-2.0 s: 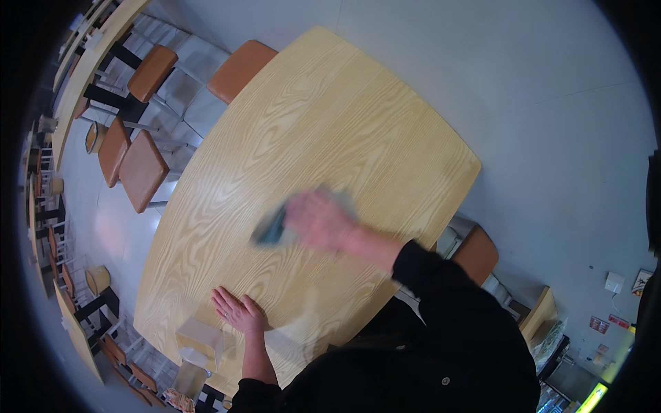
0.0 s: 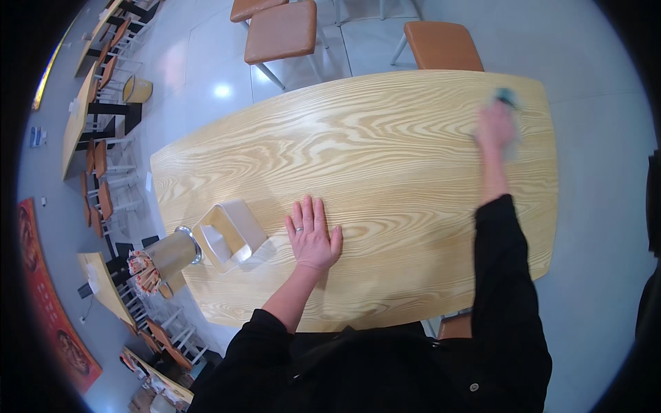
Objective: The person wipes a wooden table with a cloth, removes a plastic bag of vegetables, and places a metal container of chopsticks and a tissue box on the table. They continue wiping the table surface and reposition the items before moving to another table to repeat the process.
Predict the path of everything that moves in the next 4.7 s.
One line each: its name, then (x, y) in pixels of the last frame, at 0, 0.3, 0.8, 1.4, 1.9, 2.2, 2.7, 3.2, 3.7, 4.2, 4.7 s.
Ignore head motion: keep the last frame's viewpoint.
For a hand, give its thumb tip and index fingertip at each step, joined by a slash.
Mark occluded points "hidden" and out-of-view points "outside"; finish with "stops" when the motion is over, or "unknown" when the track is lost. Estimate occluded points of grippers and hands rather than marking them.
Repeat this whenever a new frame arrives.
grey and teal striped cloth: (503, 119) (280, 168) (522, 179) (542, 231) (377, 123) (318, 268) (317, 277) (333, 219) (318, 274) (377, 267) (346, 194)
left hand: (337, 228)/(316, 200) (328, 231)/(309, 206) (324, 224)/(304, 199) (316, 220)/(301, 195) (328, 255)/(325, 235) (268, 327)/(269, 322) (232, 343)/(232, 339) (219, 333)/(219, 328) (208, 306)/(210, 301) (197, 303)/(198, 298) (205, 301)/(208, 296)
right hand: (487, 120)/(502, 116) (280, 180)/(273, 162) (494, 166)/(512, 161) (529, 231)/(545, 228) (353, 143)/(363, 116) (313, 285)/(305, 267) (309, 287)/(312, 276) (319, 223)/(330, 203) (308, 285)/(316, 271) (369, 280)/(386, 270) (336, 222)/(345, 206)

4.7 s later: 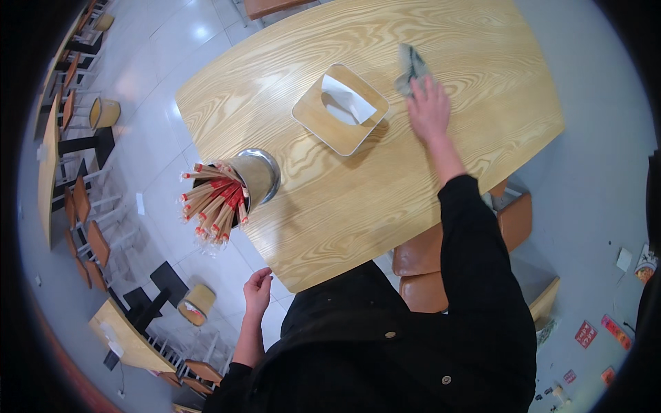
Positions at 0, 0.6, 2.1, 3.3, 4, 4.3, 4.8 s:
grey and teal striped cloth: (413, 72) (474, 154) (147, 95) hidden outside outside outside
left hand: (268, 277)/(268, 271) (243, 304)/(242, 297) (134, 214)/(137, 216) unknown
right hand: (409, 103)/(415, 84) (453, 164)/(464, 151) (145, 83)/(156, 86) unknown

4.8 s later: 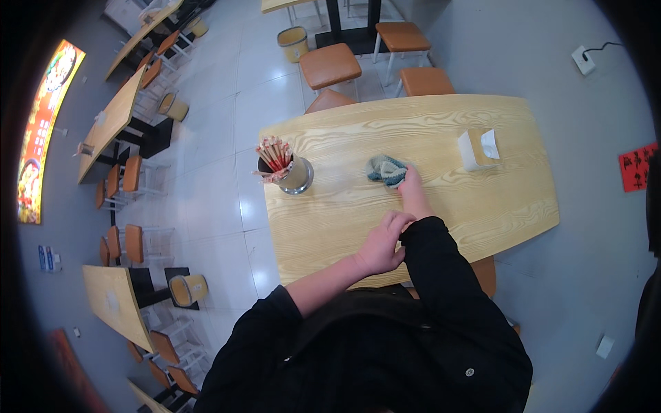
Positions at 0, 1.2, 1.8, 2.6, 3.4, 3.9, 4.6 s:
grey and teal striped cloth: (386, 170) (364, 225) (292, 251) (334, 262) (384, 254) (396, 250) (455, 236)
left hand: (406, 248)/(414, 223) (361, 291)/(359, 295) (280, 271)/(288, 267) (271, 271)/(287, 265) (254, 268)/(266, 265) (361, 238)/(364, 234) (417, 217)/(416, 198)
right hand: (408, 162)/(401, 162) (364, 243)/(371, 237) (294, 262)/(286, 242) (336, 273)/(328, 256) (381, 266)/(382, 250) (389, 260)/(397, 240) (448, 241)/(453, 224)

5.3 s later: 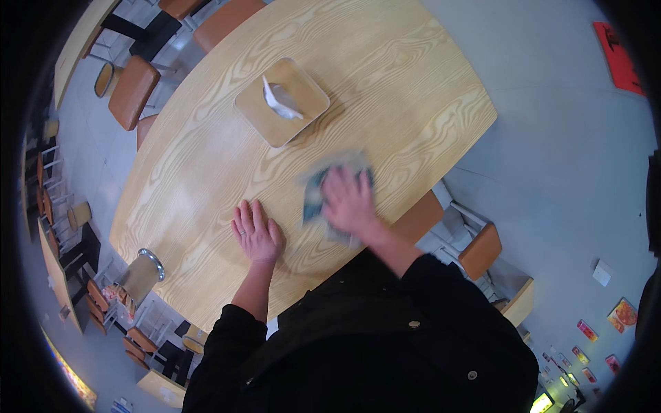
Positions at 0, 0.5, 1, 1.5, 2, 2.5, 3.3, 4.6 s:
grey and teal striped cloth: (337, 193) (324, 212) (347, 180) (429, 134) (435, 119) (413, 137) (440, 106) outside
left hand: (270, 221)/(254, 202) (273, 218)/(257, 198) (273, 218)/(257, 198) (273, 220)/(256, 199) (271, 219)/(255, 199) (272, 219)/(256, 199) (271, 220)/(256, 200) (306, 199)/(292, 182)
right hand: (327, 199)/(330, 173) (310, 225)/(317, 198) (321, 195)/(338, 168) (401, 137)/(420, 127) (419, 116)/(436, 108) (399, 138)/(411, 122) (426, 105)/(439, 95) outside

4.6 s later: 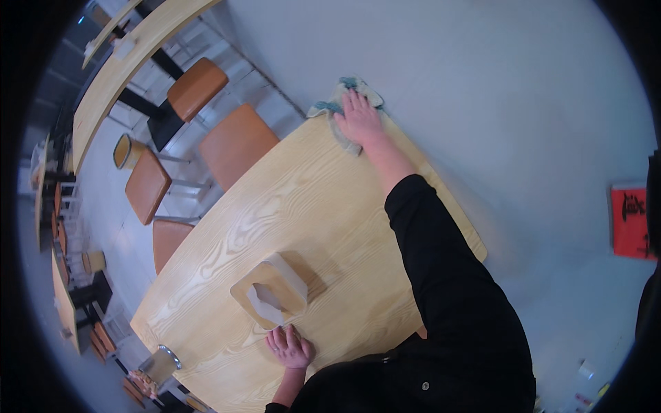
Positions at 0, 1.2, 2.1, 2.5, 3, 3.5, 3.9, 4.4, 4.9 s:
grey and teal striped cloth: (349, 112) (260, 178) (237, 205) (221, 258) (283, 350) (223, 266) (283, 286) (330, 319) (269, 177)
white tissue box with wooden lid: (271, 292) (275, 290) (233, 371) (222, 382) (223, 381) (224, 384) (226, 377) (231, 364) (246, 352)
left hand: (300, 339)/(288, 327) (298, 319)/(264, 273) (266, 382)/(215, 379) (253, 392)/(206, 391) (254, 390)/(208, 389) (255, 392)/(211, 393) (257, 387)/(211, 385) (261, 376)/(214, 373) (276, 365)/(225, 361)
right hand: (338, 117)/(348, 94) (248, 200)/(248, 170) (227, 212)/(231, 183) (221, 270)/(214, 253) (284, 357)/(269, 345) (238, 297)/(224, 276) (287, 301)/(280, 271) (331, 333)/(316, 312) (269, 201)/(263, 177)

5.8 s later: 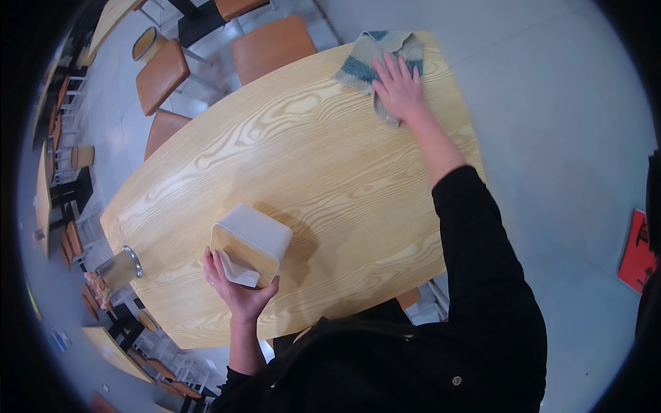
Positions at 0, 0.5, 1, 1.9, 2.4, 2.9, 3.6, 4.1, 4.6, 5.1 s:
grey and teal striped cloth: (382, 70) (415, 256) (440, 147) (251, 194) (292, 68) (395, 45) (462, 158) (349, 199) (416, 252) (295, 87)
white tissue box with wooden lid: (250, 246) (264, 241) (255, 247) (213, 254) (207, 264) (205, 250) (359, 127) (426, 111) stops
left hand: (271, 277)/(215, 251) (278, 274)/(224, 240) (271, 278)/(220, 245) (236, 282)/(181, 260) (233, 288)/(178, 273) (234, 279)/(177, 257) (354, 170)/(346, 103) (415, 147)/(432, 85) (245, 211)/(236, 195) (211, 283)/(197, 270)
right hand: (376, 88)/(377, 64) (435, 248)/(428, 236) (418, 166)/(431, 145) (270, 202)/(260, 194) (287, 91)/(291, 73) (364, 54)/(374, 38) (440, 180)/(456, 164) (346, 226)/(344, 205) (404, 270)/(412, 257) (280, 124)/(284, 97)

